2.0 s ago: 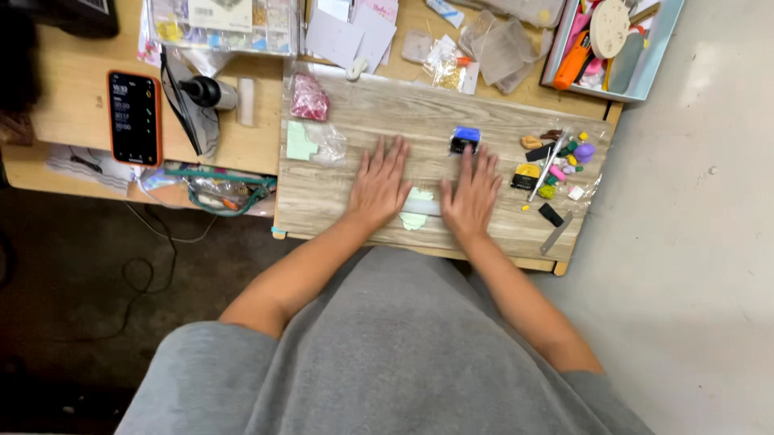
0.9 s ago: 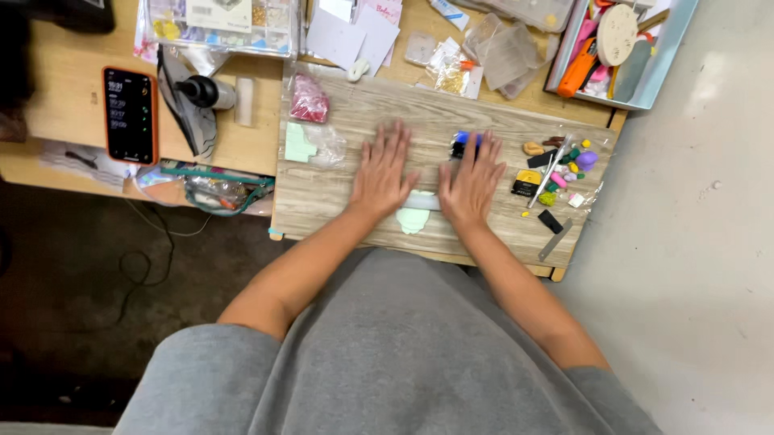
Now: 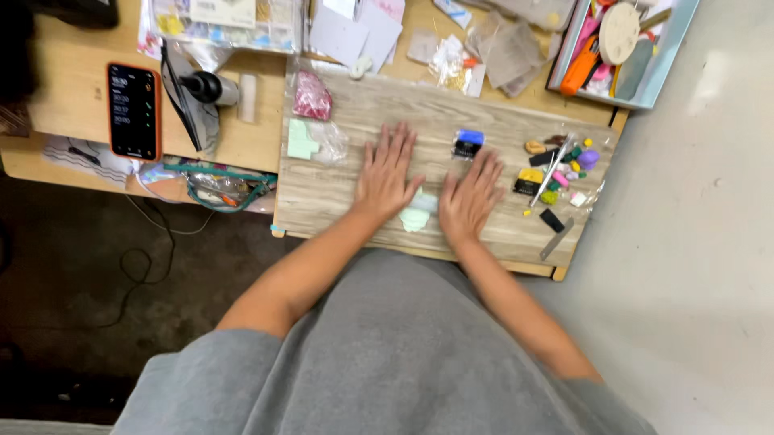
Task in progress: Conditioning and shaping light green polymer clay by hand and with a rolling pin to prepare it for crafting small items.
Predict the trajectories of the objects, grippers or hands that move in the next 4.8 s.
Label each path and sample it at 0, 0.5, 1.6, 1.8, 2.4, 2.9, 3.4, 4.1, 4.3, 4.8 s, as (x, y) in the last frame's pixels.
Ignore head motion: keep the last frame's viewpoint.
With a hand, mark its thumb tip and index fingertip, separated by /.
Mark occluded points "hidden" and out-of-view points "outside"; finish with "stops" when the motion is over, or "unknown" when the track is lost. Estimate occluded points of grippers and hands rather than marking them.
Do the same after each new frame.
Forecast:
white rolling pin: (422, 203) (420, 215) (416, 231) (422, 216) (422, 217) (422, 212) (419, 213) (422, 222) (420, 230) (473, 219)
left hand: (425, 164)/(411, 120) (412, 198)/(405, 161) (407, 206)/(404, 170) (417, 184)/(409, 144) (418, 189)/(406, 147) (419, 172)/(404, 131) (424, 177)/(413, 136) (409, 189)/(420, 166) (405, 201)/(417, 184) (414, 192)/(410, 189)
right hand: (455, 162)/(488, 140) (441, 210)/(455, 184) (441, 207)/(469, 180) (452, 184)/(485, 160) (445, 183)/(476, 155) (452, 172)/(487, 146) (444, 180)/(473, 150) (443, 205)/(452, 190) (425, 242)/(435, 221) (480, 245)/(495, 240)

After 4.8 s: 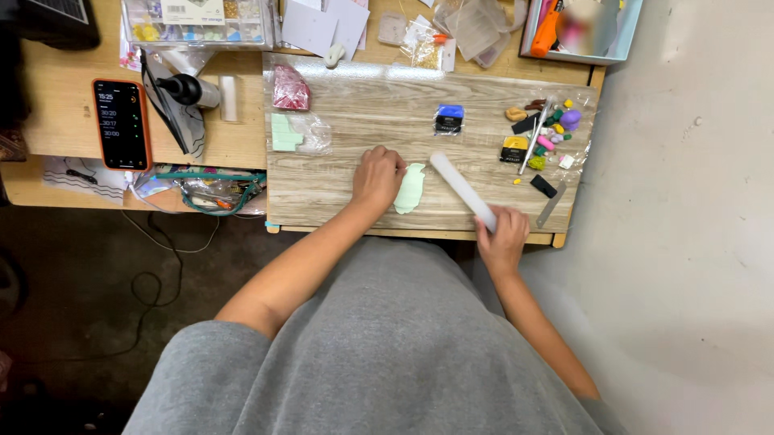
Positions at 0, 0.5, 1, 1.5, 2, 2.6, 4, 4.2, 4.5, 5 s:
white rolling pin: (464, 192) (447, 156) stops
left hand: (403, 173)/(399, 170) (404, 184)/(399, 179) (404, 205)/(400, 204) (393, 187)/(395, 171) (400, 186)/(396, 184) (399, 210)/(401, 193) (383, 193)/(391, 182) stops
right hand: (475, 218)/(490, 211) (445, 178)/(453, 165) (414, 175)/(414, 169) (414, 185)/(414, 179) (411, 187)/(414, 177) (408, 201)/(410, 189) (400, 201)/(414, 185) (399, 200)/(413, 191) (397, 203)/(411, 196) (400, 205)/(413, 201)

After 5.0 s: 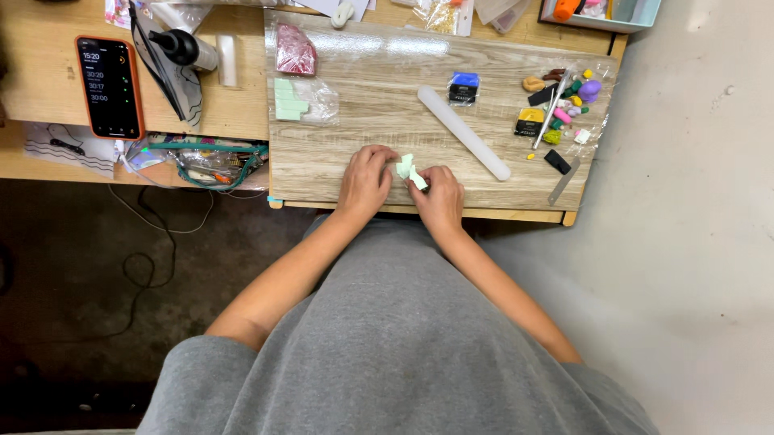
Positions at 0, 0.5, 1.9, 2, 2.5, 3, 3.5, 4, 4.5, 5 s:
light green clay piece: (410, 170) (451, 174) (433, 175) (423, 173) (383, 160) (371, 163) (373, 170) (384, 165) (395, 160) (401, 166)
left hand: (388, 169)/(394, 158) (410, 186)/(410, 148) (403, 154)/(407, 152) (406, 155)/(420, 154) (395, 136)/(388, 140) (384, 146)/(384, 140) (384, 132)/(386, 150) (391, 133)/(393, 162) (383, 136)/(405, 156) (387, 121)/(399, 143)
right hand: (407, 185)/(420, 180) (444, 175)/(455, 177) (429, 172)/(435, 174) (420, 177)/(428, 174) (419, 175)/(432, 145) (408, 165)/(410, 154) (402, 168)/(405, 167) (410, 164)/(413, 161) (392, 189)/(390, 175) (423, 186)/(422, 154)

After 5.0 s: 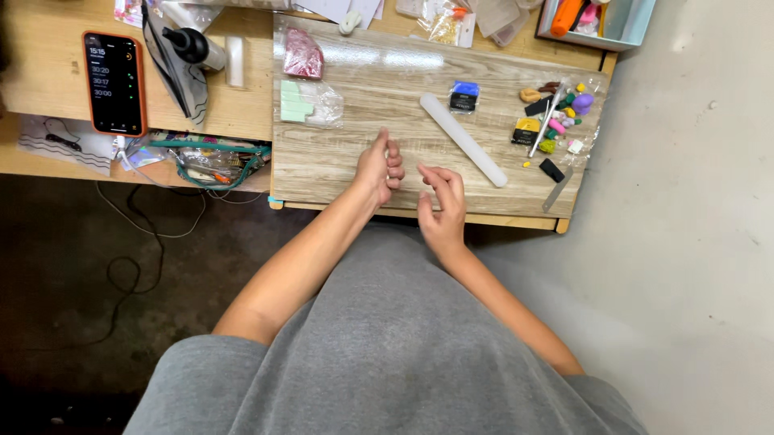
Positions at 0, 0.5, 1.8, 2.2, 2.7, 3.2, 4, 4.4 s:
white rolling pin: (464, 139) (464, 139) (464, 139) (464, 139) (460, 139) (502, 125) stops
light green clay piece: (401, 173) (410, 180) (420, 169) (428, 165) (437, 160) (446, 155) hidden hidden
left hand: (388, 129)/(400, 150) (408, 145)/(418, 168) (401, 146)/(435, 163) (414, 118)/(410, 145) (443, 130)/(439, 157) (455, 123)/(455, 147) (411, 140)/(426, 154) (378, 143)/(382, 150)
right hand: (424, 191)/(425, 161) (418, 190)/(415, 167) (431, 171)/(419, 161) (446, 173)/(441, 156) (462, 160)/(471, 139) (494, 147)/(512, 130) (450, 127)/(438, 164) (421, 137)/(419, 163)

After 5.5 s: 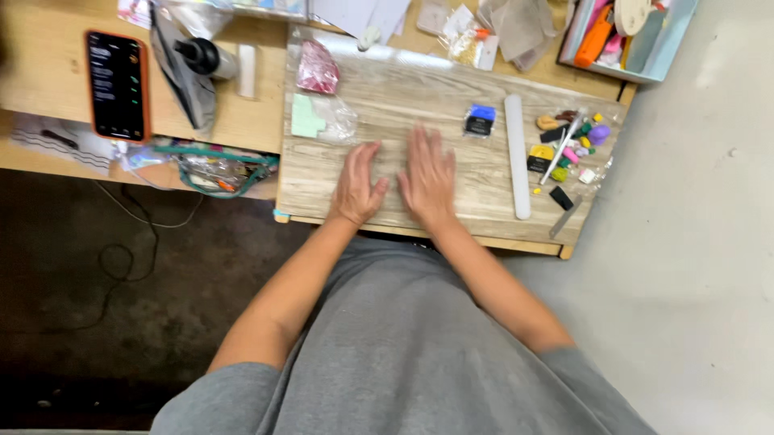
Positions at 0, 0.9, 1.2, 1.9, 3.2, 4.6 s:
left hand: (386, 180)/(377, 143) (378, 152)/(381, 117) (380, 145)/(384, 115) (377, 143)/(384, 113) (375, 138)/(379, 148) (374, 142)/(377, 149)
right hand: (395, 174)/(411, 135) (381, 123)/(427, 82) (391, 201)/(419, 172) (393, 129)/(421, 98) (383, 165)/(408, 135) (395, 126)/(422, 95)

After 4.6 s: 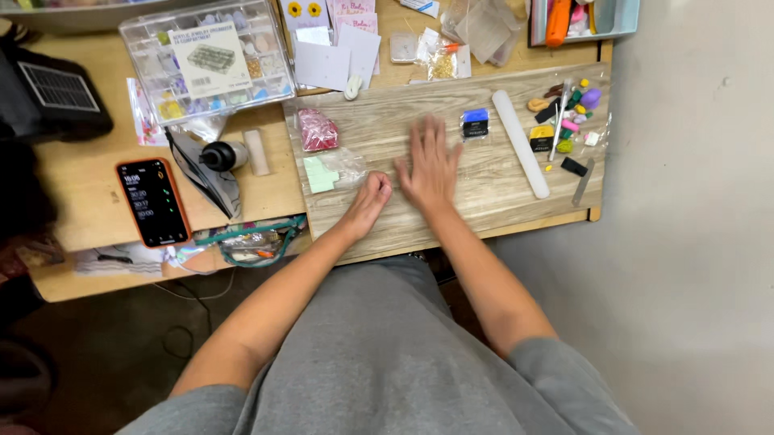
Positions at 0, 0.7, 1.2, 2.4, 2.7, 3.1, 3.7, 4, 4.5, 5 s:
light green clay piece: hidden (450, 212) hidden (462, 231) (439, 201) (437, 200) (435, 199) (455, 226) (484, 204) (458, 219)
left hand: (386, 183)/(390, 186) (392, 188)/(390, 181) (391, 190)/(389, 180) (396, 188)/(388, 175) (394, 187)/(387, 174) (394, 186)/(387, 173) (394, 186)/(387, 172) (396, 185)/(388, 170) (394, 184)/(388, 169) (432, 185)/(457, 190)
right hand: (399, 160)/(414, 125) (451, 218)/(447, 210) (439, 154)/(455, 115) (451, 241)/(437, 203) (417, 188)/(413, 137) (417, 203)/(406, 151) (410, 182)/(404, 134) (438, 232)/(430, 195) (440, 243)/(428, 216) (478, 156)/(481, 191)

